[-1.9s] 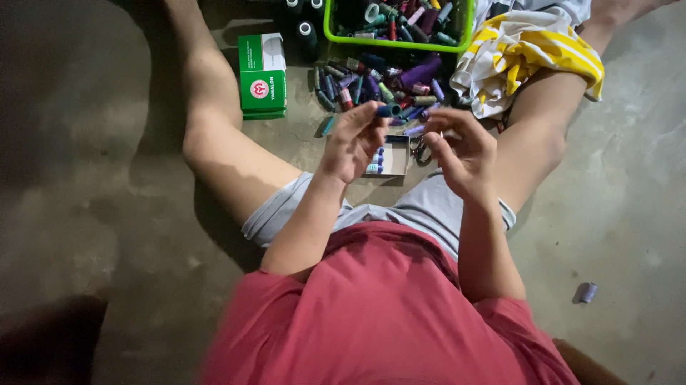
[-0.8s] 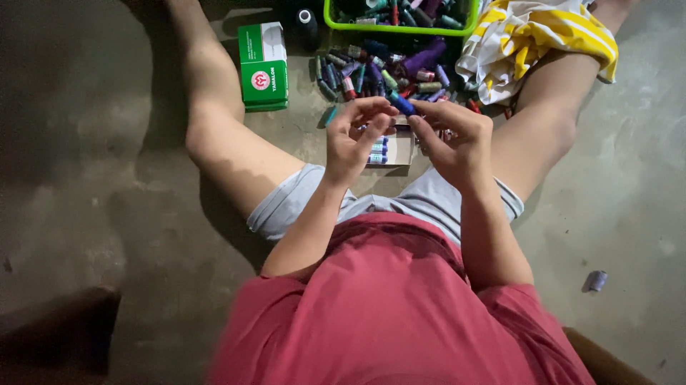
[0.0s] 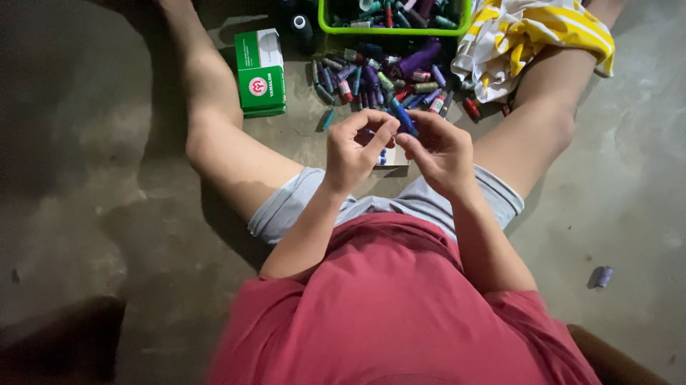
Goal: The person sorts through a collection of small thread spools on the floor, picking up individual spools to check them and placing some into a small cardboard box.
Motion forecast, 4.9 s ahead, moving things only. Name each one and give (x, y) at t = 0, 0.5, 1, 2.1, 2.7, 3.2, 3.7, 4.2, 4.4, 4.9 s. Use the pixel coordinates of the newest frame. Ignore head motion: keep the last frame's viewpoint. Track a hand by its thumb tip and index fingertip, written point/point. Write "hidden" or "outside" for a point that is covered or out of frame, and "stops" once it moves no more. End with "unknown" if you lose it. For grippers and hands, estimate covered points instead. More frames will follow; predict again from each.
small blue thread spool: (403, 117) (401, 116) (400, 112) (389, 118) (395, 121) (399, 122) (401, 126) (397, 135) stops
left hand: (395, 121)/(397, 126) (391, 124)/(394, 130) (399, 124)/(398, 128) (394, 122)/(389, 113) (372, 118)/(367, 109) (389, 118)/(387, 111) (395, 123)/(394, 110) (379, 128)/(381, 125) (380, 130)/(383, 128) (382, 133)/(384, 131)
right hand: (399, 135)/(400, 116) (410, 132)/(405, 123) (412, 130)/(404, 126) (404, 126)/(392, 140) (418, 119)/(414, 152) (425, 115)/(411, 128) (415, 130)/(416, 124) (408, 136)/(409, 130) stops

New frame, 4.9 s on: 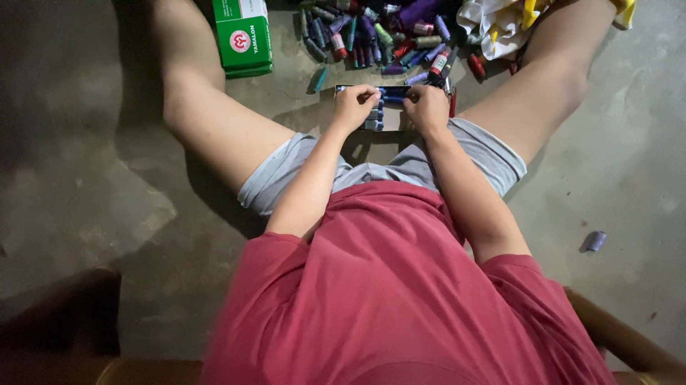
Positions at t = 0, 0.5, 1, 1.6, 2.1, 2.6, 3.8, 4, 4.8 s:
thin teal thread spool: (319, 79) (319, 79) (320, 78) (321, 76) (342, 72) (377, 101) (363, 30) hidden hidden
left hand: (378, 96)/(380, 94) (378, 96)/(381, 93) (321, 71)/(325, 68) (317, 87)/(313, 84) (333, 82)/(332, 77) (367, 110)/(368, 101) (358, 35)/(361, 23) (326, 50)/(325, 42) (331, 21)/(334, 16)
right hand: (406, 100)/(407, 93) (400, 101)/(411, 91) (398, 113)/(403, 110) (413, 94)/(413, 93) (405, 90)/(403, 89) (392, 96)/(388, 90) (369, 44)/(374, 42) (373, 42)/(379, 42) (366, 17)/(362, 8)

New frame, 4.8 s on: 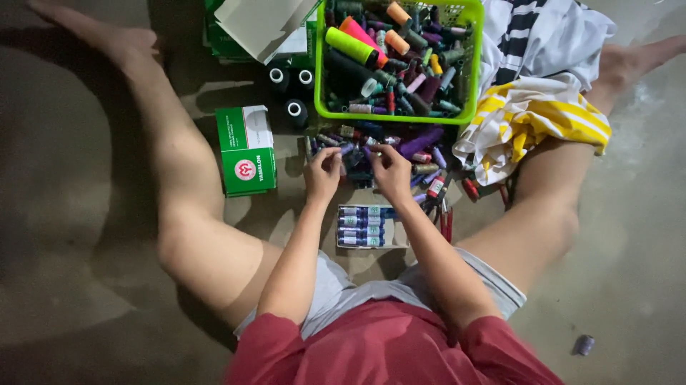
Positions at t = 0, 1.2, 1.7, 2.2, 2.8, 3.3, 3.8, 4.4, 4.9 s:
large black thread cone: (352, 75) (352, 75) (352, 75) (369, 81) (395, 65) (429, 41) (432, 43) stops
neon yellow thread cone: (352, 46) (352, 46) (352, 46) (352, 46) (352, 46) (352, 46) (391, 19) (438, 24) (438, 24)
left hand: (338, 156)/(341, 152) (382, 89)/(362, 64) (383, 79)/(350, 50) (367, 80)/(355, 50) (370, 82)/(361, 81) (371, 83)/(364, 102) (367, 84)/(365, 94) (368, 82)/(366, 100) (368, 87)/(366, 109)
right hand: (373, 156)/(369, 148) (416, 128)/(428, 102) (413, 129)/(426, 101) (371, 86)/(384, 63) (419, 74)/(417, 66) (433, 60)/(446, 23) (398, 28)/(411, 15) (413, 51)/(408, 48) (436, 88)/(433, 84)

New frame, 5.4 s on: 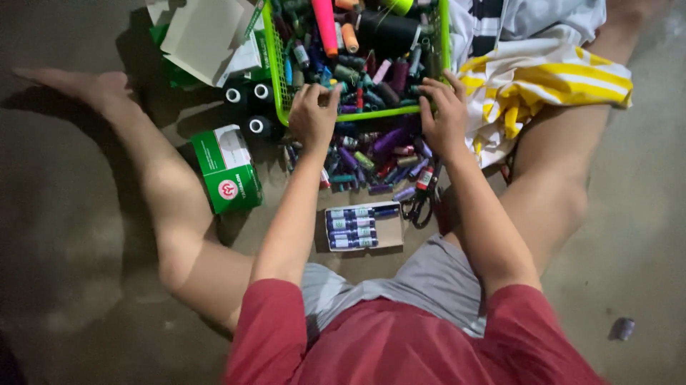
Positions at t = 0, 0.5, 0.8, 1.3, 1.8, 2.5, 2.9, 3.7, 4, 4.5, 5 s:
large purple thread cone: (390, 140) (390, 140) (390, 140) (390, 140) (390, 140) (390, 140) (390, 140) (381, 149) (376, 151) (362, 140) (362, 140)
left hand: (337, 84)/(327, 99) (350, 101)/(347, 96) (352, 99)/(350, 90) (339, 77)/(335, 69) (326, 56)/(316, 32) (351, 109)/(340, 105) (364, 80)/(355, 77) (332, 182)/(328, 175) (295, 170)/(289, 165) (293, 166)/(287, 159) (347, 182)/(348, 173)
right hand: (422, 95)/(420, 88) (394, 102)/(405, 96) (384, 100)/(401, 101) (404, 77)/(426, 46) (360, 110)/(356, 97) (424, 84)/(412, 80) (443, 85)/(434, 81) (395, 154)/(404, 134) (391, 163)/(396, 142) (387, 160)/(387, 142) (461, 133)/(467, 136)

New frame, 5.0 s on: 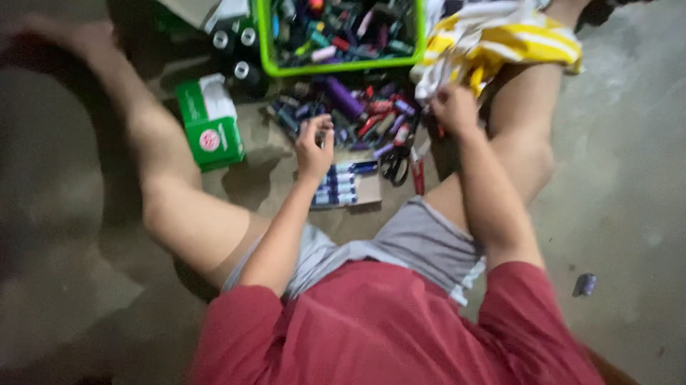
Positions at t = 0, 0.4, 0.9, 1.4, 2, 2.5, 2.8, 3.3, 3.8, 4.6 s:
yellow and white striped cloth: (495, 45) (518, 45) (525, 49) (524, 55) stops
white cloth with navy stripes: outside outside outside (452, 33) (471, 35) (467, 23) (455, 23) (459, 15) (458, 15) (462, 22)
left hand: (329, 129)/(330, 120) (400, 95)/(402, 81) (447, 52)/(448, 54) (427, 94)/(429, 78) (441, 84)/(430, 59) (456, 86)/(447, 85) (451, 94)/(449, 91) (437, 77)/(421, 50) (418, 81)/(414, 74) (411, 79)/(405, 71)
right hand: (433, 98)/(438, 101) (573, 74)/(571, 61) (464, 86)/(478, 63) (451, 56)/(465, 38) (514, 57)/(522, 34) (478, 46)/(520, 21) (451, 59)/(464, 42) (453, 52)/(461, 39) (451, 56)/(459, 44) (447, 60)/(449, 48)

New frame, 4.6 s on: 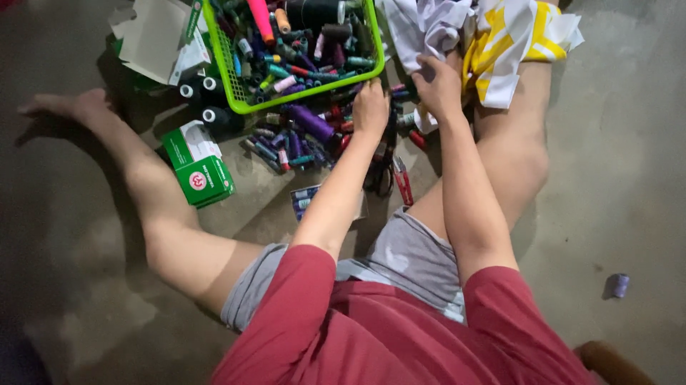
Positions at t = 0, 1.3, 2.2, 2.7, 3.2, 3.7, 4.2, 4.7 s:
large purple thread cone: (311, 122) (310, 133) (282, 132) (267, 135) (262, 139) (256, 135) (261, 139) (263, 138)
white cloth with navy stripes: (427, 29) (419, 58) (403, 56) stops
small dark spool with white label: hidden hidden (320, 117) (320, 117) (320, 117) (320, 117) (311, 121) (301, 124)
left hand: (387, 93)/(379, 85) (306, 129)/(301, 117) (288, 150)/(286, 133) (260, 157)/(259, 141) (259, 162)/(257, 152) stops
right hand: (414, 72)/(416, 59) (405, 92)/(403, 81) (378, 110)/(374, 105) (357, 113)/(356, 102) (339, 122)/(335, 109) (298, 138)/(294, 132) (297, 139)/(297, 123) (292, 130)/(295, 123)

